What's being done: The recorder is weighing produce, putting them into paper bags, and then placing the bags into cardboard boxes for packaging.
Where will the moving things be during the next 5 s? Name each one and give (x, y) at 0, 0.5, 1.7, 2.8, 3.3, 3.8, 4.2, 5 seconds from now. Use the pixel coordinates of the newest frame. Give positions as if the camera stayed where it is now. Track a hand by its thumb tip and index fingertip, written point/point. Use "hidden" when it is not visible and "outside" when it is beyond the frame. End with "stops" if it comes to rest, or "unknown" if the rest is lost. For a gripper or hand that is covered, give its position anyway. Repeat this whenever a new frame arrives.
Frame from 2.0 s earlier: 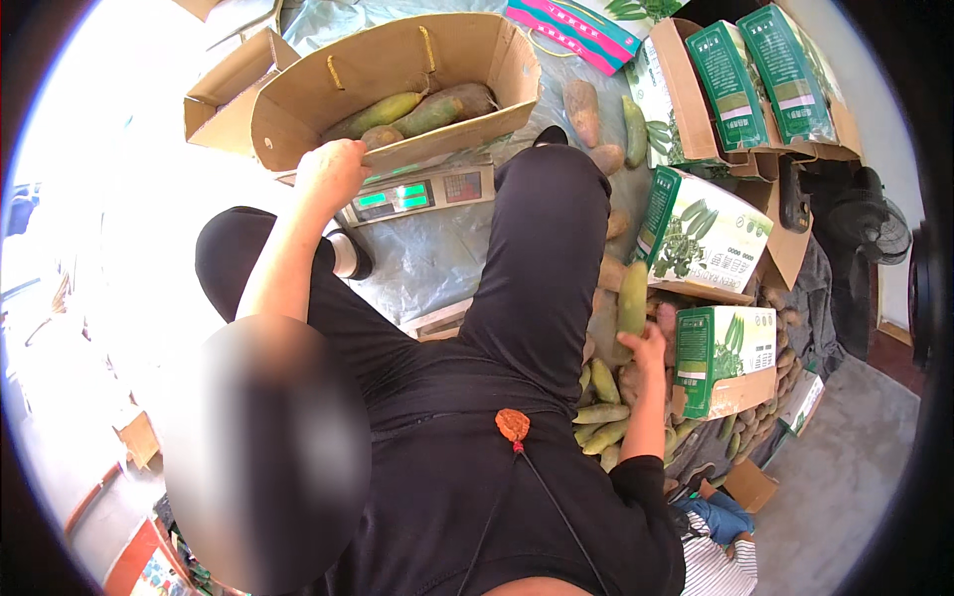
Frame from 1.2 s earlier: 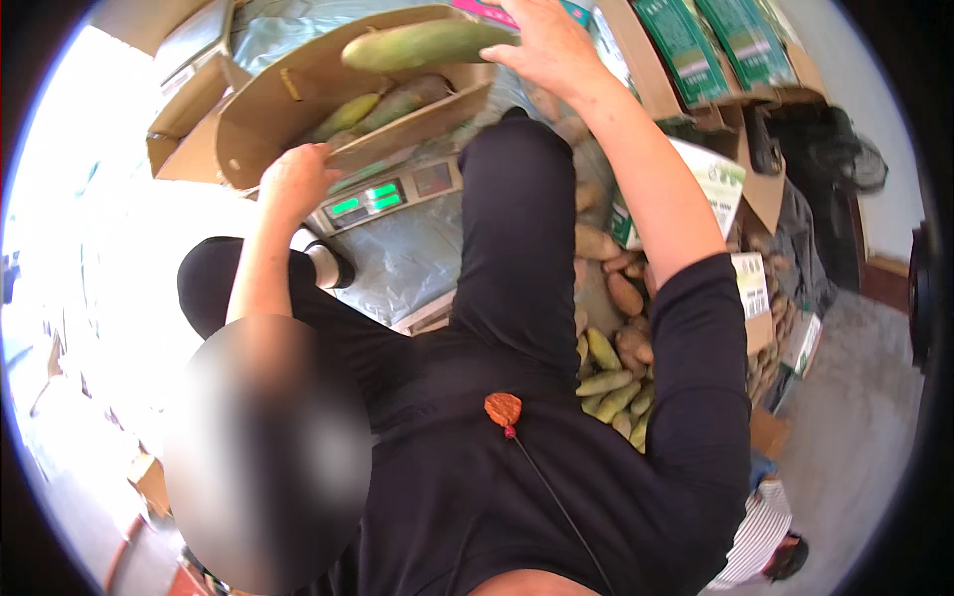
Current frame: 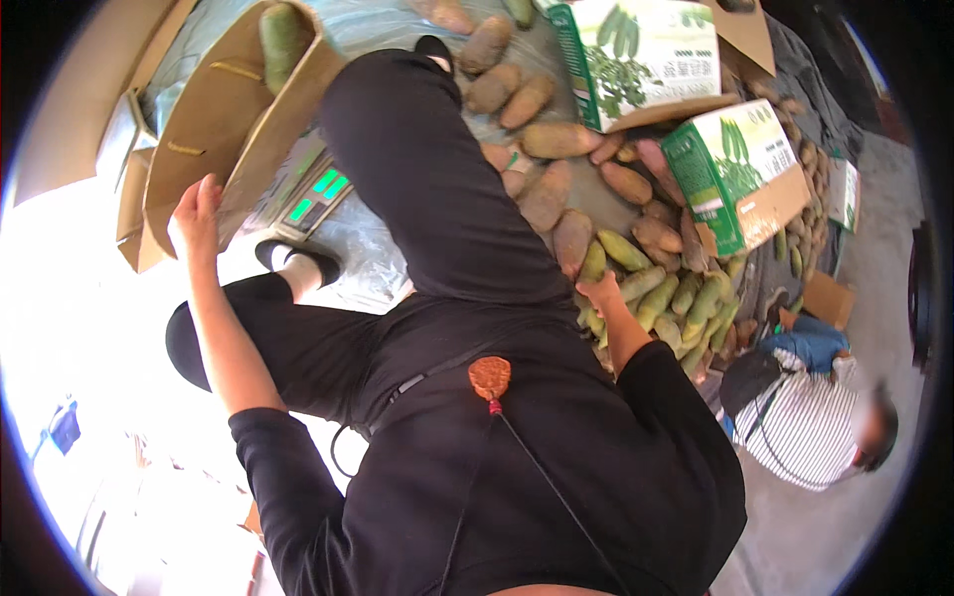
brown paper bag with yellow handles: (238, 119) (240, 137) (211, 148) (209, 147) (220, 148) (235, 145) (239, 130) (236, 130)
thick green radish: (279, 45) (279, 45) (279, 45) (259, 52) (248, 143) stops
long green radish: hidden hidden (208, 92) (250, 117) stops
left hand: (210, 178)/(210, 182) (210, 176)/(211, 180) (211, 199)/(211, 198) (228, 202)/(223, 208) (227, 199)/(223, 201) (222, 192)/(219, 188) (217, 189)/(213, 184) (206, 182)/(209, 186)
right hand: (580, 288)/(601, 270) (588, 292)/(608, 282) (238, 70)/(188, 68) (289, 5)/(280, 2) (311, 11)/outside (577, 142)/(578, 131) (604, 251)/(608, 243) (602, 312)/(597, 299)

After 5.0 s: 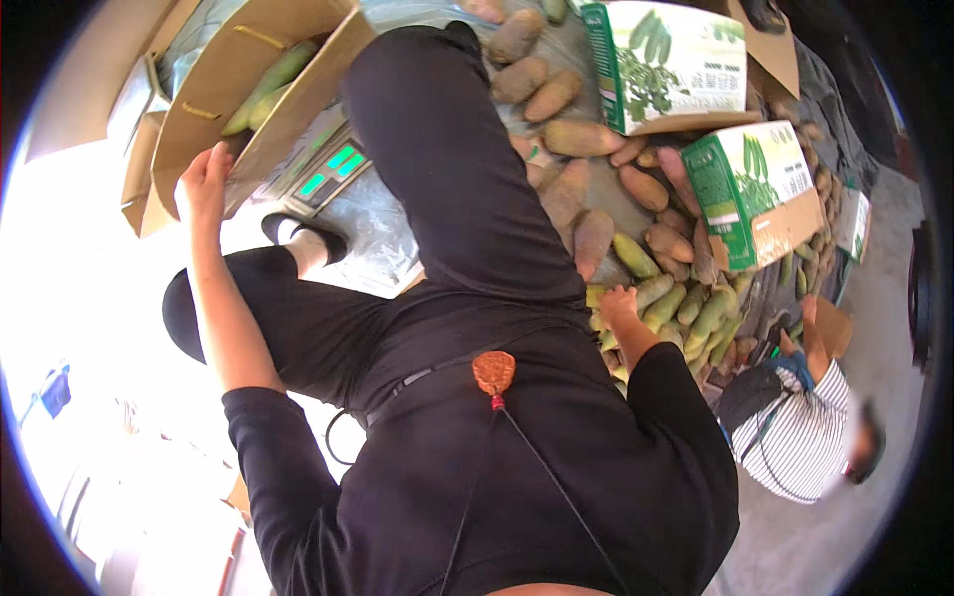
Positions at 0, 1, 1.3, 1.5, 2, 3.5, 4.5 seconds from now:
brown paper bag with yellow handles: (256, 97) (241, 104) (226, 110) (222, 117) (219, 125) (229, 108) (225, 118)
yellow-green radish with root tail: (598, 297) (644, 238) (644, 89) outside (244, 145) stops
left hand: (221, 147)/(223, 152) (208, 145)/(212, 144) (203, 145)/(206, 147) (199, 147)/(203, 148) (188, 150)/(192, 151) (192, 153)/(192, 150) (114, 203)/(120, 192)
right hand: (609, 315)/(604, 301) (664, 212)/(658, 215) (698, 72)/(679, 73) outside (274, 17)/(272, 11) (345, 9)/outside (334, 13)/(326, 7)

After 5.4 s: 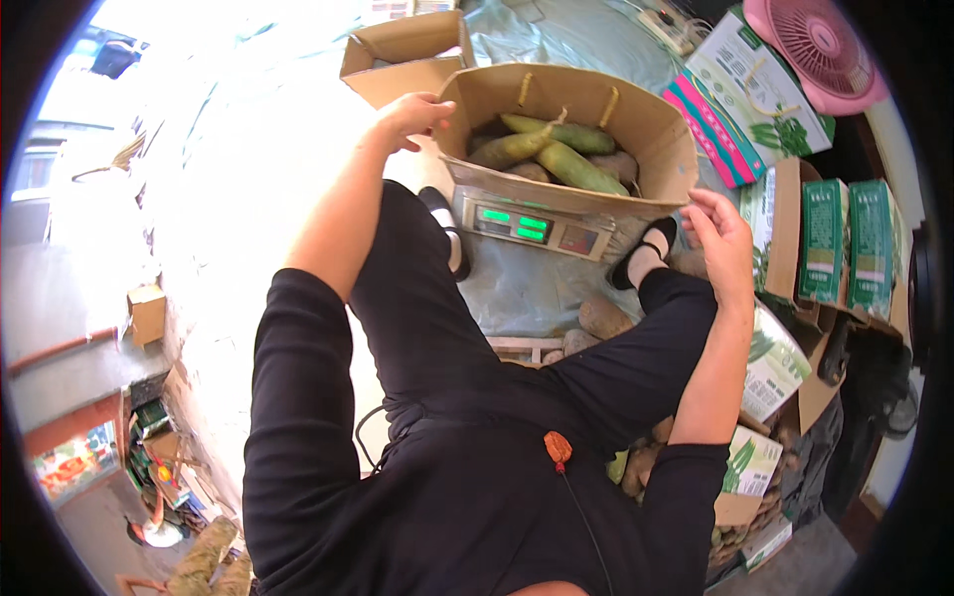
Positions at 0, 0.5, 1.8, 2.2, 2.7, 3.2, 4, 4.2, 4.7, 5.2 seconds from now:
left hand: (455, 107)/(446, 110) (462, 111)/(450, 117) (475, 111)/(461, 113) (482, 110)/(464, 112) stops
right hand: (693, 210)/(690, 193) (681, 206)/(676, 185) (687, 161)/(682, 152) (684, 162)/(679, 150) (686, 158)/(679, 149) (702, 150)/(705, 139) (795, 122)/(797, 110) (689, 144)/(690, 135) (693, 160)/(686, 155) (690, 158)/(681, 149)

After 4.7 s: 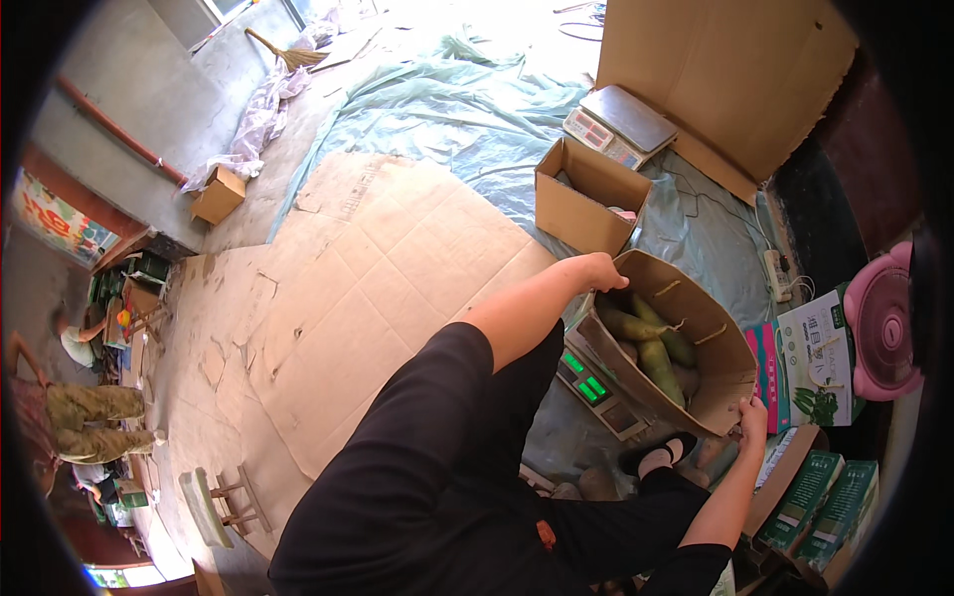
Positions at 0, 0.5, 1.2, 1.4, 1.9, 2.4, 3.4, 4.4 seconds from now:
brown paper bag with yellow handles: (668, 340) (668, 342) (667, 342) (667, 343) (667, 344) (665, 339) (513, 243) (397, 310)
left hand: (627, 287)/(610, 280) (629, 288)/(612, 279) (615, 291)/(610, 289) (612, 295)/(606, 293) (604, 296)/(602, 289) (600, 293)/(597, 284) (417, 226)/(423, 231) (312, 307)/(306, 308)
right hand: (743, 402)/(740, 395) (741, 399)/(739, 388) (740, 398)/(739, 387) (740, 396)/(739, 388) (741, 397)/(742, 386) (744, 386)/(747, 375) (615, 237)/(627, 225) (553, 312)/(556, 307)

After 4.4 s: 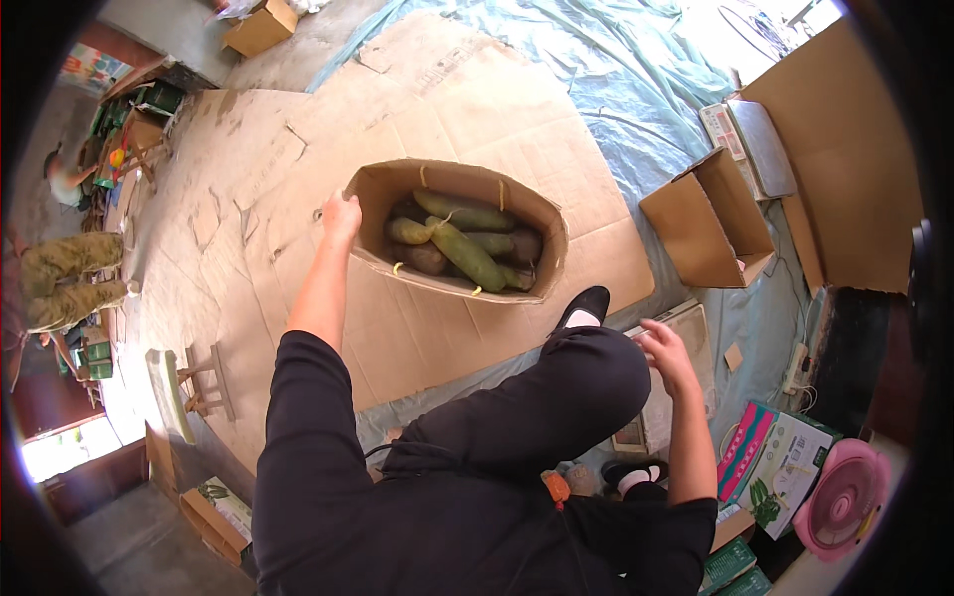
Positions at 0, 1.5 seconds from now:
brown paper bag with yellow handles: (456, 231) (394, 283)
left hand: (354, 196)/(345, 194) (387, 346)/(391, 339)
right hand: (643, 336)/(642, 325) (685, 432)/(691, 415)

